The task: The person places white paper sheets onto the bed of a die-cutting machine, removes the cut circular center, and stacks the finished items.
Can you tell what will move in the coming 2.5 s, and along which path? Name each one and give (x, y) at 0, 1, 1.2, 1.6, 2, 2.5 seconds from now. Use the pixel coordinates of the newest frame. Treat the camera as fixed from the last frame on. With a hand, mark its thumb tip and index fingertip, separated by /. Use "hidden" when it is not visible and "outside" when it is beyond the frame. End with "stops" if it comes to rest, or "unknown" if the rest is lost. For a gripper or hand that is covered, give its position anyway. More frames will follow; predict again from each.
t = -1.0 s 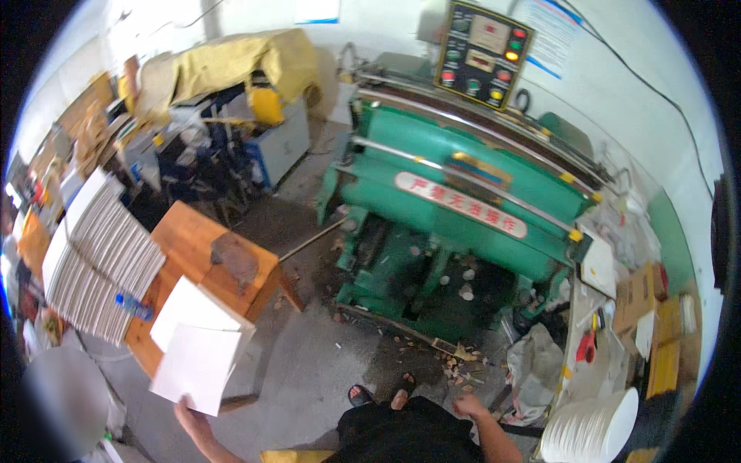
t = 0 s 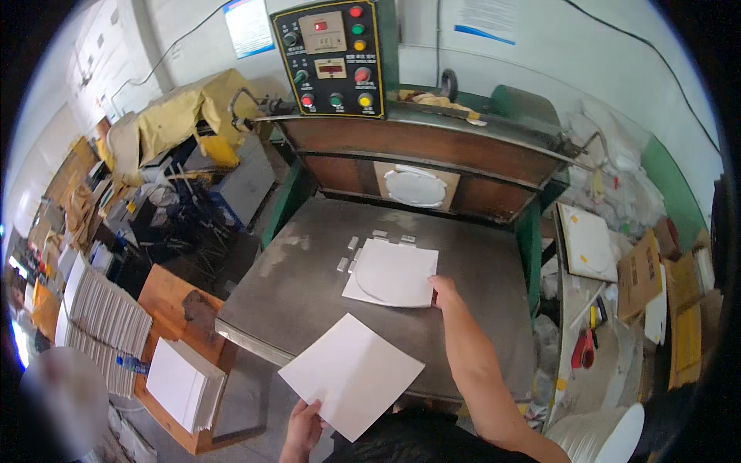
blank white square sheet: (351, 375) (394, 278) (392, 276) (404, 285) stops
white paper disc: (395, 273) (495, 372) (490, 381) (488, 405) (548, 430) (613, 453)
white sheet with circular cutout: (391, 274) (492, 374) (488, 378) (493, 423) outside outside
left hand: (317, 402)/(319, 392) (437, 299)/(428, 278) (433, 292)/(428, 273) (473, 332)/(477, 348) (533, 404)/(543, 394) (608, 438)/(608, 434)
right hand: (428, 275)/(427, 276) (519, 402)/(523, 390) (516, 418)/(520, 407) (499, 449)/(499, 439) outside outside

